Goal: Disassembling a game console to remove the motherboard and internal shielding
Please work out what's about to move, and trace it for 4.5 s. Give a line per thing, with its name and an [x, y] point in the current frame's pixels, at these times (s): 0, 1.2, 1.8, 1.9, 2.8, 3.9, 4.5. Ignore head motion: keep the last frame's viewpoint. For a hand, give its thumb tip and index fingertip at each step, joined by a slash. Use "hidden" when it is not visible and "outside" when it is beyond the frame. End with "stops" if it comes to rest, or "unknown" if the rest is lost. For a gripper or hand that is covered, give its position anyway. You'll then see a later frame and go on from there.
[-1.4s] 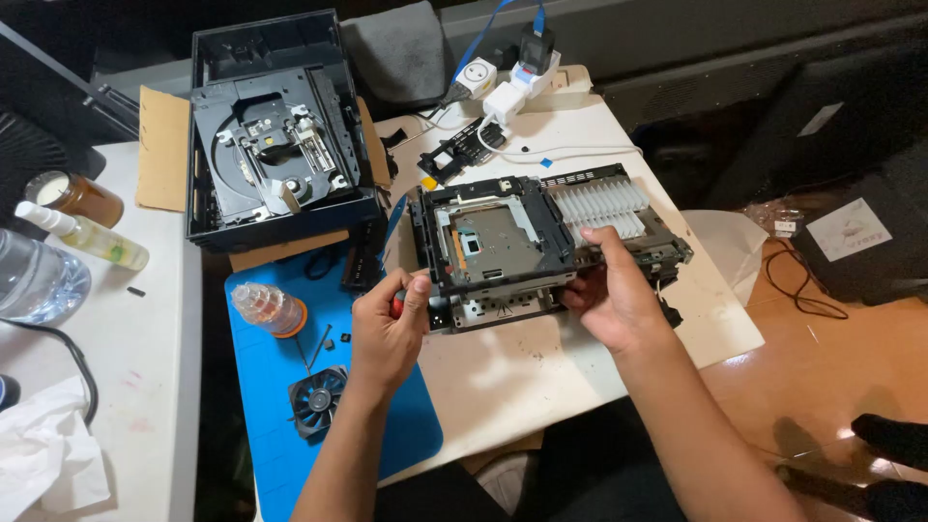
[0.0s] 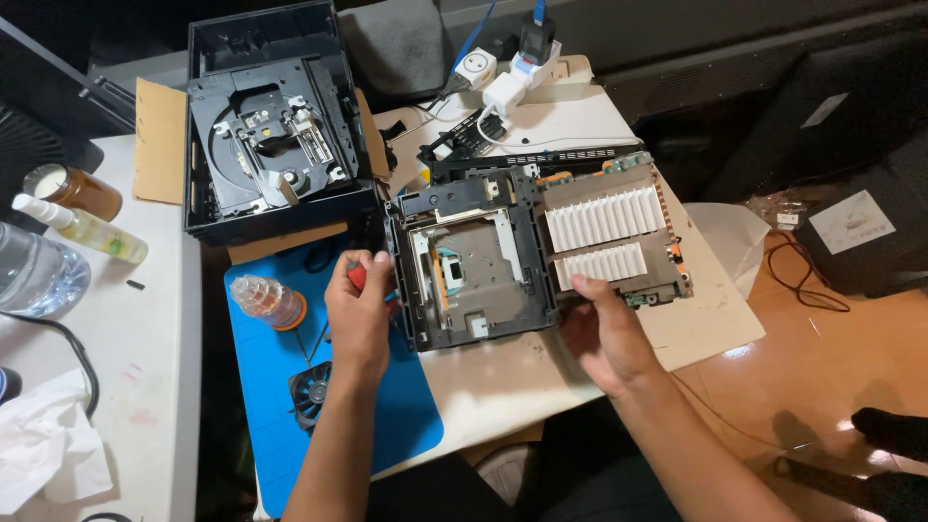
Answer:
metal-shielded motherboard with heatsink: [551, 249] [511, 274] [493, 268] stops
square black plastic drive frame: [470, 258] [444, 284] [427, 278] stops
red-handled screwdriver: [358, 278] [352, 282] [335, 282] stops
black power socket with wires and white plug: [662, 284] [662, 284] [662, 284] [662, 284] [652, 276] [654, 266] [656, 244]
left hand: [384, 255]/[377, 274] [396, 262]/[369, 275] [376, 258]/[346, 279] stops
right hand: [566, 277]/[551, 277] [542, 301]/[534, 304] [561, 338]/[535, 308] [560, 350]/[532, 318] [661, 256]/[662, 232] [677, 239]/[660, 240] [654, 225]/[664, 242]

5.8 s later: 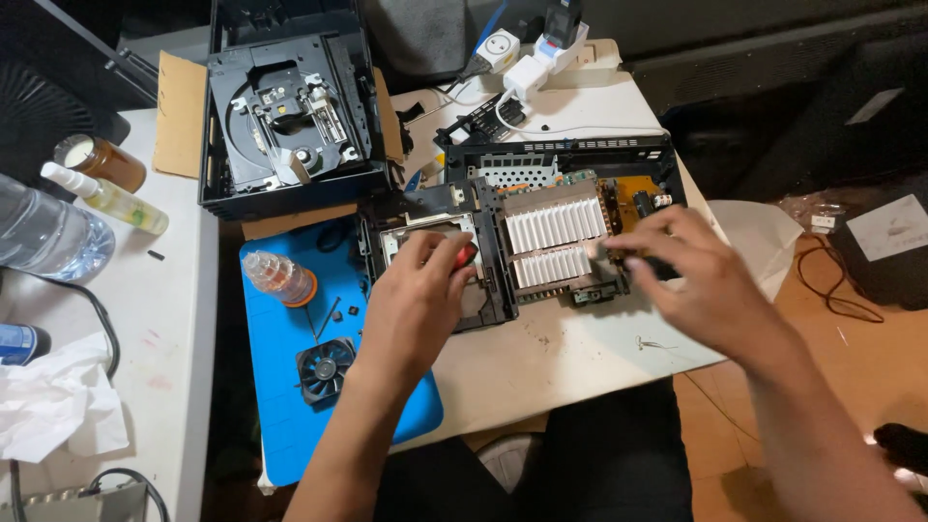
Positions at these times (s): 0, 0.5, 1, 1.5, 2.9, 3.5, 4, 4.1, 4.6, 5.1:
red-handled screwdriver: [464, 255] [462, 269] [461, 283] stops
black power socket with wires and white plug: hidden [689, 253] [690, 252] [689, 244] [688, 240] [688, 235] [698, 210] [686, 204] [340, 318] [331, 304]
left hand: [470, 270]/[465, 235] [503, 255]/[515, 237] [704, 231]/[706, 201] [676, 238]/[677, 218] [694, 212]/[699, 212] [696, 208]/[697, 210] [714, 174]/[716, 174] [702, 161]/[709, 158] [328, 276]/[334, 266] [354, 287]/[339, 270]
right hand: [635, 270]/[610, 239] [557, 272]/[546, 257] [717, 219]/[706, 210] [692, 223]/[700, 204] [678, 233]/[697, 217] [677, 237]/[692, 233] [684, 232]/[695, 214] [684, 229]/[693, 213] [683, 230]/[679, 226] [591, 285]/[592, 267]

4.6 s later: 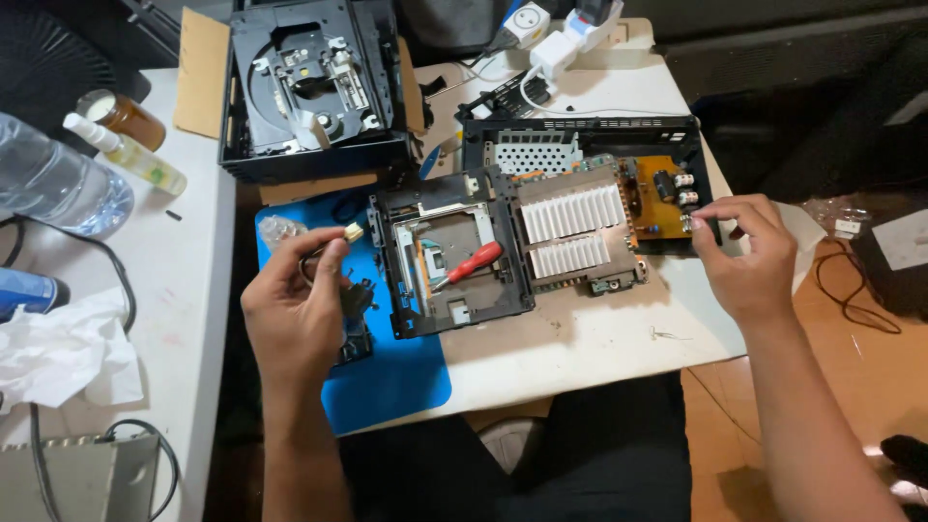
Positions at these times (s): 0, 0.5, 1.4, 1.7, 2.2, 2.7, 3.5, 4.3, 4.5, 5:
red-handled screwdriver: [471, 264] [471, 264] [472, 259] [420, 224] [386, 218] [359, 217] [363, 242] [344, 265] [321, 261] [355, 277]
black power socket with wires and white plug: [349, 287] [350, 278] [364, 250] [371, 281] [357, 276] [343, 270] [362, 281] [343, 253] [337, 245] [341, 230]
left hand: [339, 245]/[345, 236] [364, 260]/[350, 242] [466, 275]/[461, 258] [400, 233]/[402, 221] [364, 236]/[366, 220] [341, 237]/[342, 226] [355, 251]/[352, 219] [357, 238]/[357, 235] [345, 245]/[328, 233] [362, 249]/[356, 268]
right hand: [702, 220]/[698, 217] [603, 271]/[606, 253] [568, 277]/[567, 242] [547, 291]/[556, 245] [503, 250]/[523, 236] [503, 231]/[522, 237] [486, 240]/[510, 182] [484, 250]/[485, 176] stops

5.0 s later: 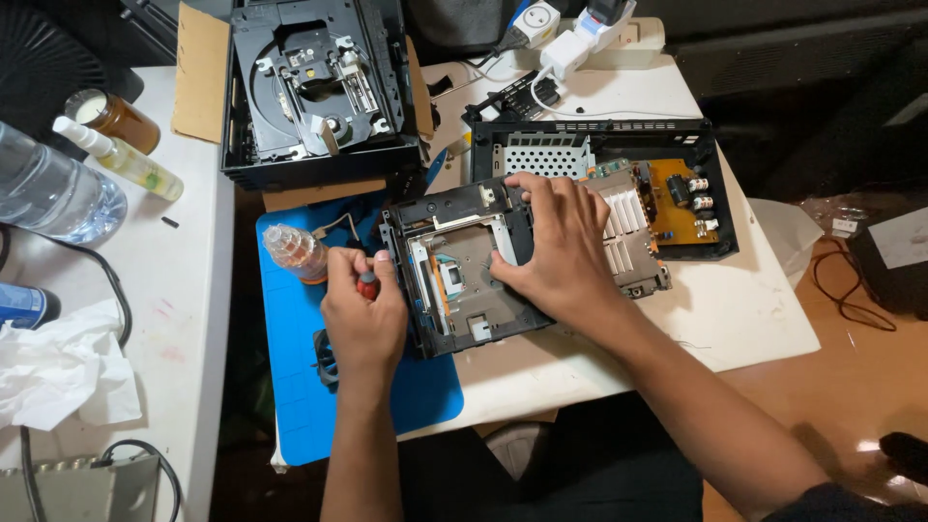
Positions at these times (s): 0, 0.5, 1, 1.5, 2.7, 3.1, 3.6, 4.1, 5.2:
red-handled screwdriver: [367, 284] [388, 284] [387, 281] [389, 283] [372, 271] [444, 305] [524, 342] [518, 339] [520, 331]
left hand: [375, 256]/[369, 276] [415, 262]/[390, 237] [414, 259]/[392, 228] [417, 258]/[392, 229] [377, 254]/[384, 240] [509, 316]/[519, 304] [532, 332]/[509, 337] [526, 326]/[516, 333] [514, 322]/[512, 328]
right hand: [507, 259]/[512, 183] [570, 339]/[541, 203] [556, 340]/[538, 214] [561, 336]/[540, 211] [574, 314]/[545, 211] [560, 312]/[545, 212] [569, 304]/[545, 217] [569, 322]/[564, 258] [548, 329]/[556, 331]

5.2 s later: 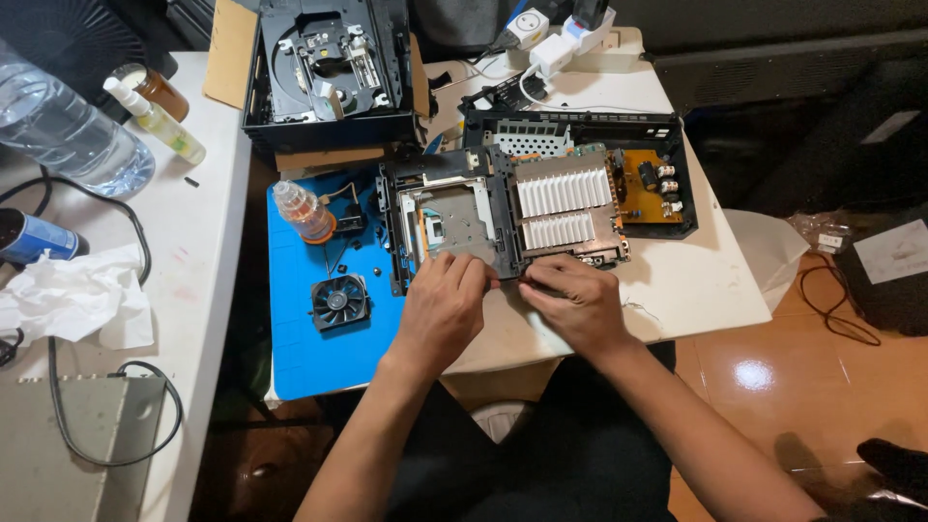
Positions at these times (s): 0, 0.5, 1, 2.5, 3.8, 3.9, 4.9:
square black plastic drive frame: [450, 222] [450, 222] [450, 222] [438, 216] [446, 221] [449, 223] [408, 270]
red-handled screwdriver: [492, 284] [493, 272] hidden [382, 302] [376, 307] [370, 306] [330, 308]
left hand: [487, 276]/[485, 281] [486, 267]/[484, 271] [482, 263]/[489, 261] [427, 305]/[388, 255] [395, 296]/[396, 258] [393, 290]/[395, 257] [354, 284]/[350, 265]
right hand: [517, 284]/[523, 283] [522, 277]/[536, 274] [572, 245]/[528, 252] [457, 285]/[443, 264] [457, 278]/[473, 287] [463, 285]/[479, 291] [560, 235]/[558, 228]

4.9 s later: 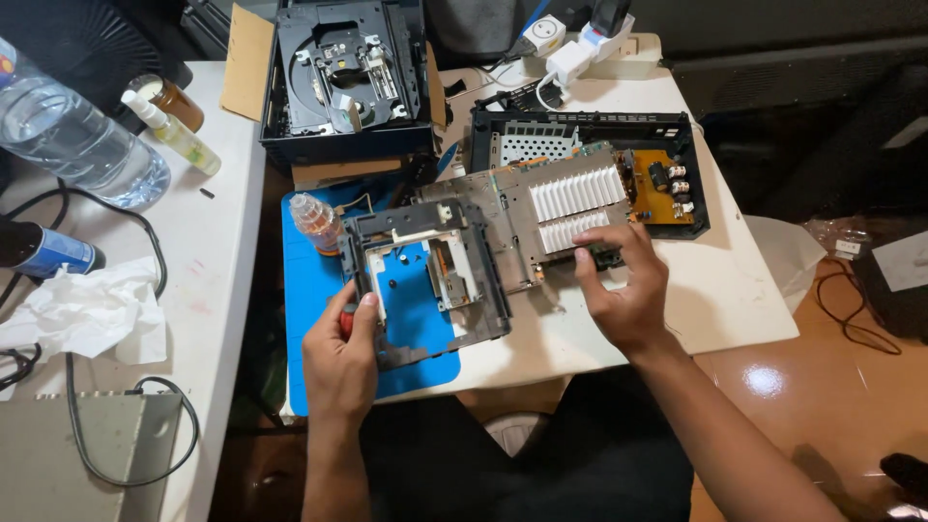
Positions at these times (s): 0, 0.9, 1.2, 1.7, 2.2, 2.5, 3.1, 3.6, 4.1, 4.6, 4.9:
square black plastic drive frame: [425, 283] [380, 287] [369, 301] [373, 307] [376, 312] [376, 312] [376, 310] [373, 315] [331, 109] [351, 82] [346, 73]
red-handled screwdriver: [347, 322] [302, 333] [289, 345] [296, 345] [342, 311] [363, 299] [297, 313] [295, 349] [220, 138] [259, 82] [255, 90]
left hand: [371, 298]/[367, 278] [323, 311]/[312, 286] [310, 321]/[316, 294] [323, 324]/[308, 307] [341, 326]/[339, 274] [362, 311]/[359, 272] [319, 310]/[307, 297] [318, 330]/[305, 323] [257, 124]/[242, 161] [289, 87]/[282, 105] [281, 83]/[271, 73]
right hand: [582, 249]/[581, 242] [515, 312]/[520, 276] [522, 301]/[524, 278] [523, 302]/[525, 280] [525, 301]/[525, 286] [527, 303]/[523, 286] [533, 302]/[527, 287] [532, 301]/[528, 287] [526, 292]/[525, 291] [464, 221]/[449, 193] [394, 181]/[378, 118]

